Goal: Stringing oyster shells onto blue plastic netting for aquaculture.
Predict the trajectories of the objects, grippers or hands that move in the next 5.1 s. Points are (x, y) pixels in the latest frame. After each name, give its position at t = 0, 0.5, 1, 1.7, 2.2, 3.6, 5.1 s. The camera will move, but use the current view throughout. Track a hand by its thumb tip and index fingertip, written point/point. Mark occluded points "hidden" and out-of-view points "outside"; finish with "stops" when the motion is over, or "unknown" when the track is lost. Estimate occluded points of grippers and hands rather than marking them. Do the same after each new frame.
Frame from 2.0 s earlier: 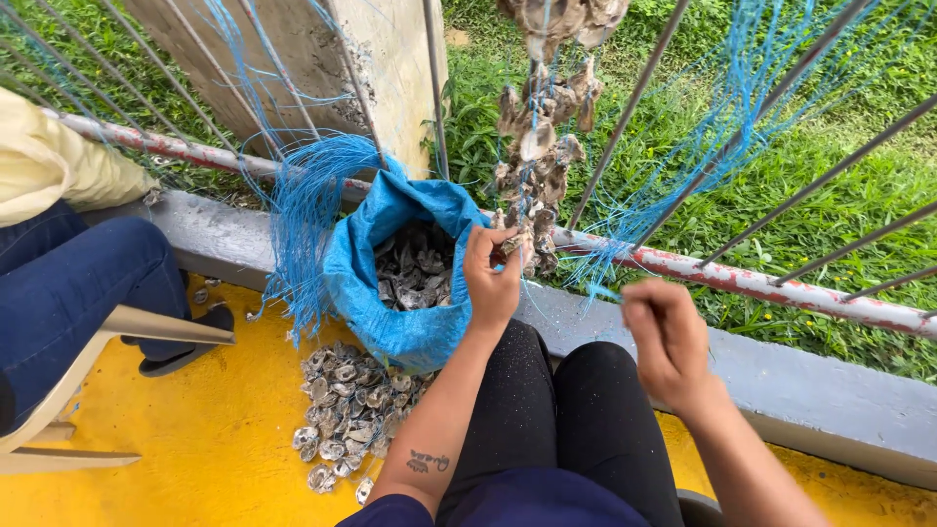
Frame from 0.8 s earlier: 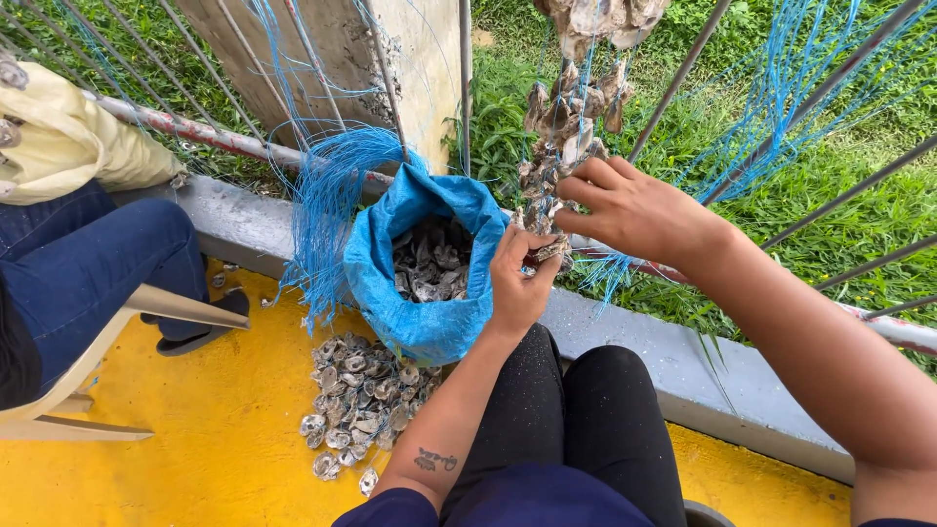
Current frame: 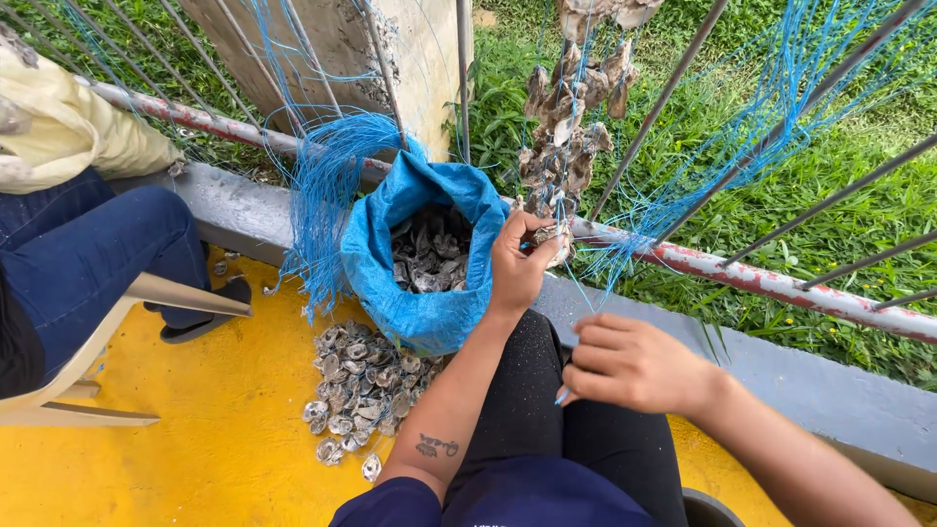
blue plastic string: (581, 293) (567, 333) (577, 333) (614, 299) (607, 292) (602, 294) (495, 261)
round oyster shell: (550, 240) (563, 247) (578, 249) (569, 213) stops
small whitish oyster shell: hidden hidden hidden hidden hidden (435, 235) (474, 267)
left hand: (562, 239)/(552, 233) (570, 241)/(562, 234) (587, 247)/(580, 236) (434, 243)/(429, 234) (429, 256)/(429, 234) (425, 232)/(418, 226) (468, 258)/(473, 249)
right hand: (568, 397)/(569, 375) (548, 452)/(555, 444) (556, 436)/(561, 437) (630, 365)/(616, 357) (623, 363)/(611, 355) (592, 358)/(582, 350) (502, 268)/(499, 259)

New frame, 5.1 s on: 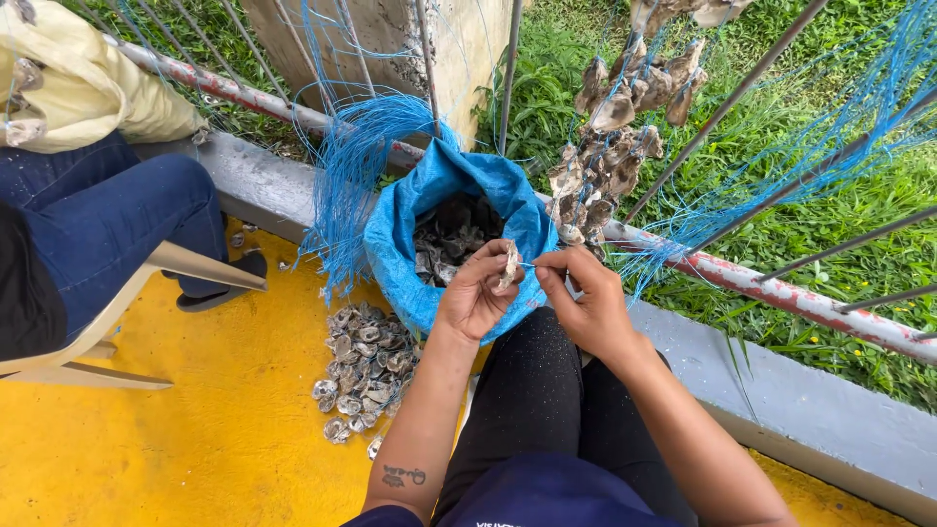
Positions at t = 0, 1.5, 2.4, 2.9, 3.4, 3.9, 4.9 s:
blue plastic string: (533, 265) (560, 277) (580, 341) (593, 345) (589, 302) (585, 290) (602, 301)
small whitish oyster shell: (507, 266) (540, 282) (572, 313) (575, 305) (570, 305) (566, 307) (581, 310)
left hand: (501, 257)/(507, 248) (559, 297)/(553, 272) (583, 315)/(579, 303) (586, 306)/(580, 288) (580, 308)/(578, 297) (577, 311)/(575, 298) (596, 312)/(593, 302)
right hand: (540, 272)/(538, 263) (556, 292)/(560, 284) (577, 362)/(586, 356) (579, 391)/(588, 389) (610, 316)/(604, 303) (604, 305)/(596, 290) (616, 305)/(613, 294)

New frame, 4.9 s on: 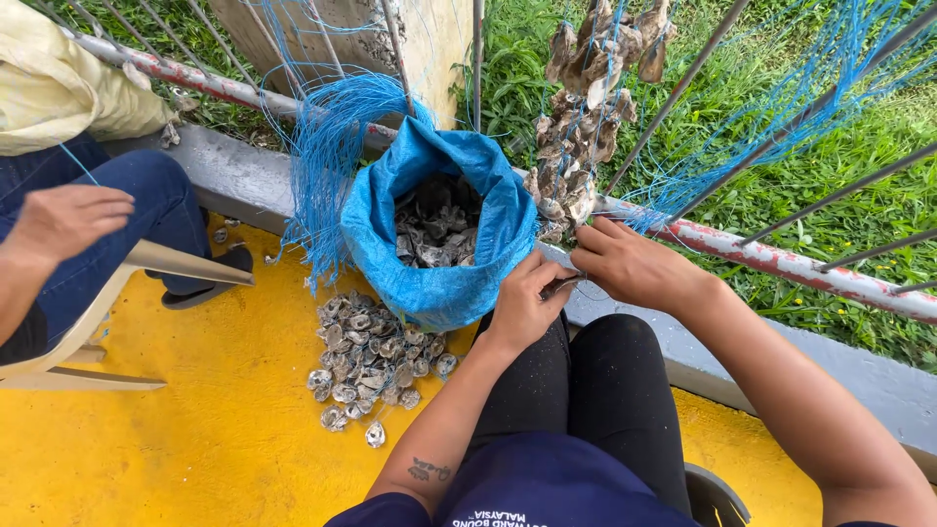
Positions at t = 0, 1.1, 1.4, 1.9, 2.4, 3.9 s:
blue plastic string: (578, 275) (579, 278) (581, 268) (606, 261) (579, 292) (554, 181)
small whitish oyster shell: (558, 285) (555, 282) (557, 282) (558, 282) (556, 274) (536, 193)
left hand: (573, 286)/(570, 276) (570, 285)/(571, 272) (571, 285)/(570, 275) (572, 286)/(573, 273) (566, 283)/(568, 268) (539, 202)/(535, 190)
right hand: (593, 279)/(588, 267) (593, 281)/(585, 264) (589, 281)/(572, 259) (637, 265)/(637, 250) (606, 311)/(587, 288) (568, 191)/(557, 175)

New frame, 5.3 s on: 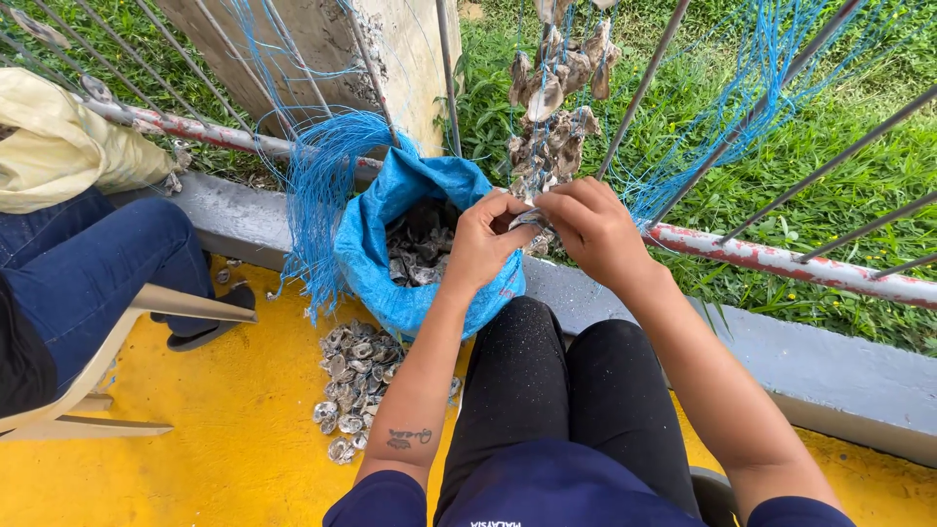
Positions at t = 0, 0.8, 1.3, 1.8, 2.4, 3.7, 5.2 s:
blue plastic string: (545, 212) (600, 316) (594, 325) (589, 324) (622, 301) (614, 269) (561, 227)
small whitish oyster shell: (527, 220) (608, 279) (603, 283) (575, 288) (573, 261) stops
long oyster shell: hidden hidden hidden hidden hidden (454, 203) (532, 233)
left hand: (538, 229)/(531, 221) (609, 289)/(604, 284) (604, 290)/(601, 284) (591, 296)/(589, 288) (516, 253)/(519, 237) (443, 189)/(441, 192) (527, 223)/(534, 212)
right hand: (549, 216)/(540, 200) (610, 335)/(610, 333) (601, 342)/(597, 345) (591, 344)/(586, 346) (638, 319)/(631, 319) (631, 277)/(627, 271) (562, 225)/(566, 220)

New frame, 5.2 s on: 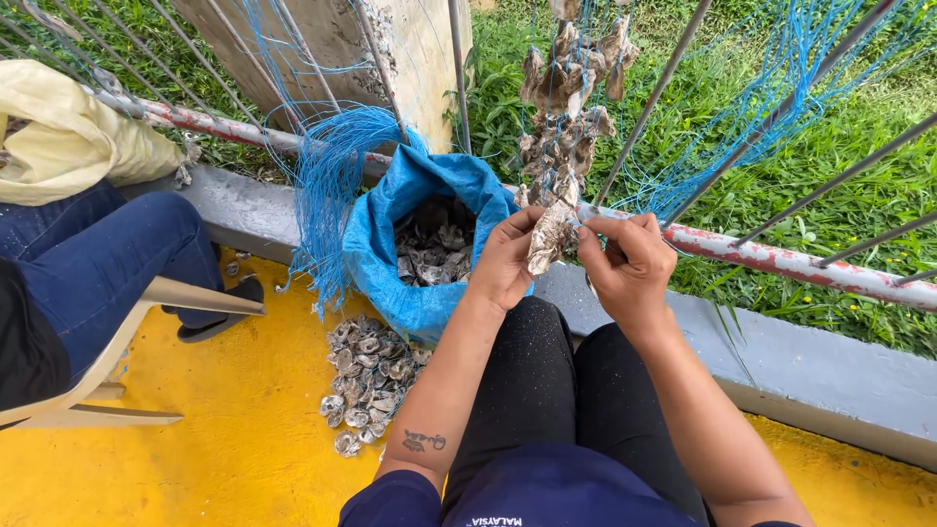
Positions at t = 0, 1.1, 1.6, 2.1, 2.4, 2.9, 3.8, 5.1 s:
blue plastic string: (581, 234) (605, 246) (579, 271) (599, 285) (593, 307) (602, 277) (614, 273) (635, 242)
long oyster shell: (549, 237) (587, 264) (592, 280) (583, 334) (582, 331) (616, 283) (620, 289) (620, 247)
left hand: (544, 227)/(551, 216) (577, 255)/(583, 235) (572, 279)/(564, 269) (578, 306)/(573, 298) (591, 297)/(617, 281) (610, 289)/(599, 281) (610, 258)/(595, 257) (640, 254)/(632, 243)
right hand: (583, 232)/(587, 227) (611, 251)/(607, 233) (577, 289)/(587, 267) (585, 321)/(586, 311) (586, 338)/(588, 329) (619, 317)/(616, 306) (650, 311)/(644, 301) (640, 247)/(651, 243)

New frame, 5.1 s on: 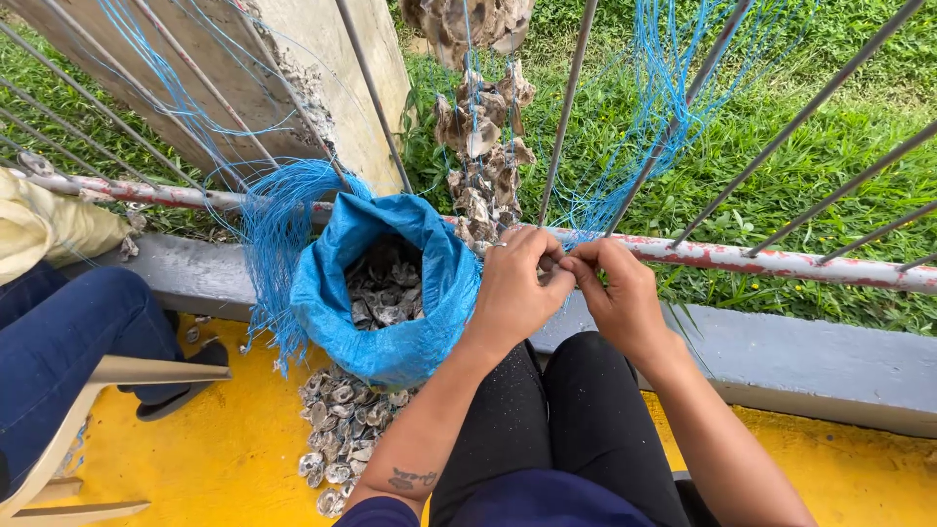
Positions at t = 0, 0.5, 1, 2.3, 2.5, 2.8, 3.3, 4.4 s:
blue plastic string: (562, 259) (559, 241) (552, 247) (531, 231) (529, 232) (536, 236) (544, 236) (543, 249)
long oyster shell: (549, 265) (547, 244) (546, 256) (525, 244) (522, 262) (516, 246) (537, 258) (512, 268)
left hand: (567, 270)/(558, 260) (556, 247)/(550, 241) (547, 252)/(540, 249) (521, 234)/(524, 234) (518, 233)/(521, 230) (526, 238)/(528, 236) (531, 253)/(522, 235) (535, 259)/(522, 260)
right hand: (568, 263)/(577, 257) (566, 240)/(574, 237) (558, 239)/(559, 237) (544, 245)/(547, 233) (537, 248)/(538, 229) (539, 242)/(545, 233) (559, 228)/(562, 228) (563, 237)/(564, 234)

